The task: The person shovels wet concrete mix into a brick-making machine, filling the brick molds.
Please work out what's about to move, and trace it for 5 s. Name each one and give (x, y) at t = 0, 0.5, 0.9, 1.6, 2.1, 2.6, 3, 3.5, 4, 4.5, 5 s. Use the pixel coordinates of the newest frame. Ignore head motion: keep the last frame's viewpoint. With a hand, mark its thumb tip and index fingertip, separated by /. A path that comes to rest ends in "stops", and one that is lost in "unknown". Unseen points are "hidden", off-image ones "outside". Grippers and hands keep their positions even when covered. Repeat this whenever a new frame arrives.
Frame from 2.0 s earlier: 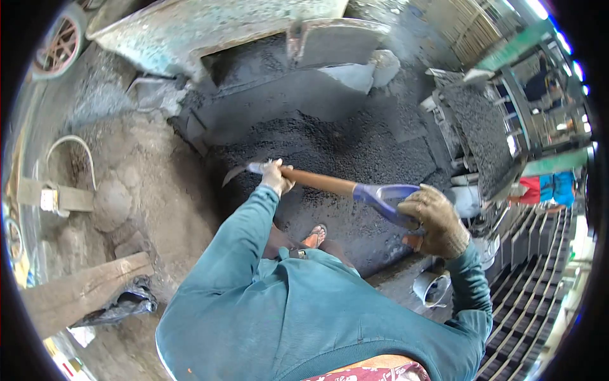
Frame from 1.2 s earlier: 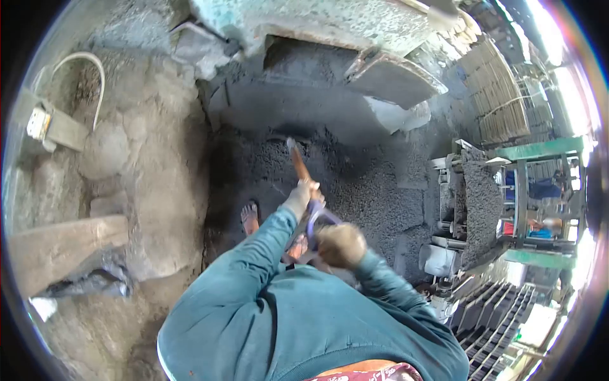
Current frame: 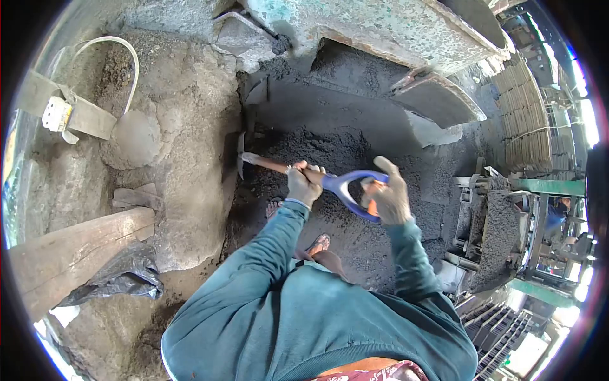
shovel with wooden shaft and blue handle: (288, 170) (298, 216) (315, 254) (287, 228) (310, 264) (440, 304) (493, 306) (451, 288) (475, 278) (500, 270) (471, 294)
left hand: (303, 162)/(304, 167) (304, 209)/(305, 214) (308, 236)/(309, 242) (290, 233)/(291, 235) (317, 267)/(314, 272) (435, 319)/(431, 316) (489, 306)/(484, 309) (460, 305)/(460, 303) (481, 288)/(480, 287) (506, 264)/(504, 262) (477, 307)/(477, 305)
right hand: (367, 184)/(376, 163) (347, 255)/(352, 243) (367, 305)/(370, 296) (310, 284)/(313, 283) (321, 336)/(323, 333) (374, 364)/(373, 362) (439, 336)/(441, 340) (358, 332)/(360, 334) (405, 349)/(398, 347) (469, 310)/(465, 308) (381, 342)/(380, 337)

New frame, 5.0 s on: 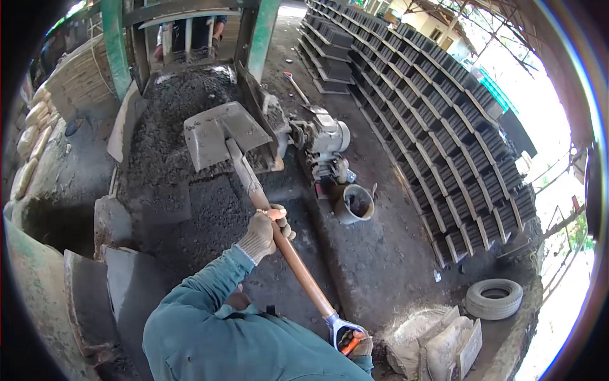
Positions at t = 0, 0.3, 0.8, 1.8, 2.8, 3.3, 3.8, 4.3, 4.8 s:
shovel with wooden shaft and blue handle: (266, 211) (291, 248) (244, 177) (250, 214) (240, 186) (251, 311) outside outside outside
left hand: (283, 212)/(280, 211) (307, 242)/(304, 240) (244, 145)/(243, 150) (238, 195)/(295, 193) (228, 161)/(240, 166) (213, 321)/(223, 319) (208, 376)/(212, 371) outside (352, 378)/(351, 380)
right hand: (355, 334)/(350, 329) (376, 355)/(370, 350) (311, 281)/(311, 272) unknown

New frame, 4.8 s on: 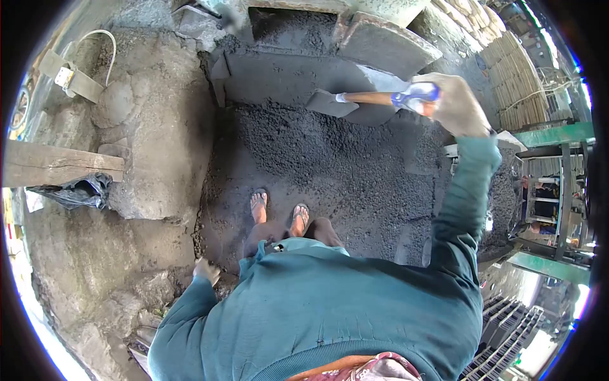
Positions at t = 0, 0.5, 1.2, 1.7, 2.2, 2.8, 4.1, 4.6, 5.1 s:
shovel with wooden shaft and blue handle: (369, 98) (327, 171) (253, 166) (208, 213) (212, 172) (256, 163) (230, 168) (281, 169) (366, 170)
left hand: (218, 268)/(214, 266) (339, 185)/(337, 191) (152, 234)/(168, 229) (179, 296)/(189, 294) (182, 226)/(191, 229) (181, 214)/(189, 223) (185, 216)/(191, 220) (194, 202)/(202, 212) (241, 172)/(257, 178)
right hand: (411, 106)/(407, 90) (319, 227)/(321, 204) (255, 141)/(255, 144) (208, 226)/(209, 228) (211, 175)/(211, 176) (248, 163)/(249, 163) (226, 169)/(227, 171) (278, 166)/(275, 166) (401, 163)/(399, 161)

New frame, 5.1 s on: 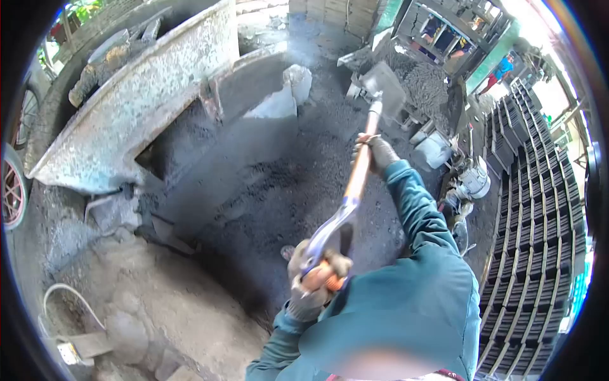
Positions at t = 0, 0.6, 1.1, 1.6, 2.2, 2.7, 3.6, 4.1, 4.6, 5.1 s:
shovel with wooden shaft and blue handle: (361, 167) (298, 327) (286, 269) (313, 180) (416, 103) (357, 216) (196, 243) (222, 278) (284, 314) (255, 284)
left hand: (316, 263)/(323, 255) outside (295, 341)/(308, 337) (263, 286)/(281, 287) (401, 187)/(394, 178) (357, 334)/(344, 334) (225, 258)/(218, 261) (275, 304)/(267, 312) (324, 374)/(326, 362) (291, 332)/(295, 327)
right hand: (360, 137)/(358, 138) (297, 324)/(298, 328) (283, 273)/(284, 273) (308, 176)/(309, 181) (407, 97)/(403, 96) (347, 192)/(339, 189) (199, 247)/(203, 248) (233, 284)/(235, 281) (288, 320)/(289, 325) (260, 292)/(262, 292)

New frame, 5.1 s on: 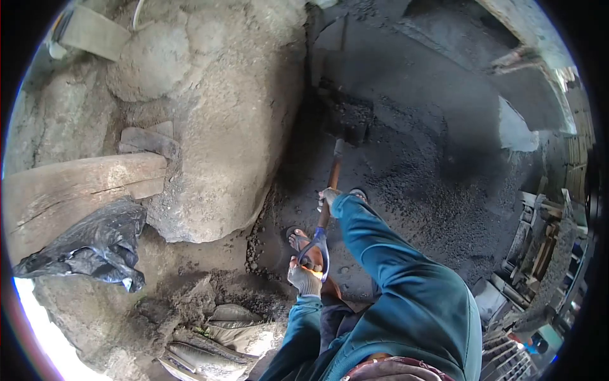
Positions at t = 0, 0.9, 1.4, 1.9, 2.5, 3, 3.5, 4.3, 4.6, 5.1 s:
shovel with wooden shaft and blue handle: (331, 186) (547, 298) (429, 324) (413, 309) (474, 282) (397, 309) (421, 255) (518, 362) (531, 347) (469, 307)
left hand: (292, 260)/(300, 261) (504, 321)/(491, 319) (412, 294)/(408, 302) (377, 238)/(371, 235) (482, 258)/(478, 262) (395, 311)/(395, 313) (414, 253)/(415, 256) (517, 364)/(516, 363) (525, 344)/(524, 342) (468, 320)/(466, 321)
right hand: (320, 193)/(321, 196) (538, 267)/(538, 268) (436, 311)/(429, 320) (443, 379)/(474, 369) (429, 344)/(429, 342) (374, 377)/(374, 376) (385, 320)/(385, 320) outside (481, 360)/(484, 361) (391, 359)/(393, 359)

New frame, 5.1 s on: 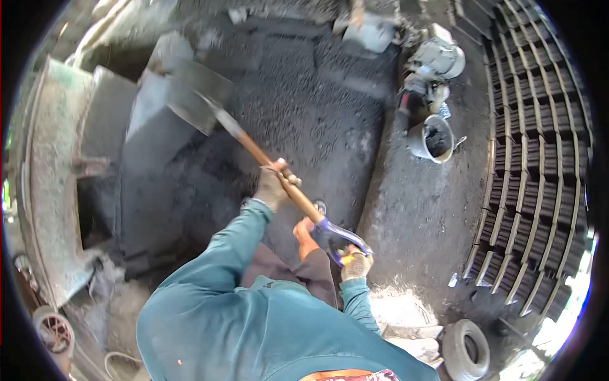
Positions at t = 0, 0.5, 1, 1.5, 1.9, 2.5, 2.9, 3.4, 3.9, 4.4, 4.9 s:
shovel with wooden shaft and blue handle: (268, 167) (291, 234) (266, 227) (298, 94) outside (262, 95) (249, 152) (250, 54) outside (278, 2) (305, 73)
left hand: (286, 163)/(283, 171) (303, 236)/(302, 237) (275, 222)/(276, 225) (324, 94)/(315, 102) outside (252, 37)/(258, 52) (254, 140)/(250, 148) (259, 26)/(258, 37) outside outside (324, 41)/(324, 53)
right hand: (350, 249)/(355, 243) (346, 285)/(346, 284) (335, 273)/(338, 272) (388, 231)/(388, 223) (292, 88)/(322, 74) (325, 227)/(341, 220) (308, 277)/(309, 275) (320, 287)/(313, 287) (289, 144)/(285, 149) (349, 213)/(345, 212) (336, 293)/(332, 287)

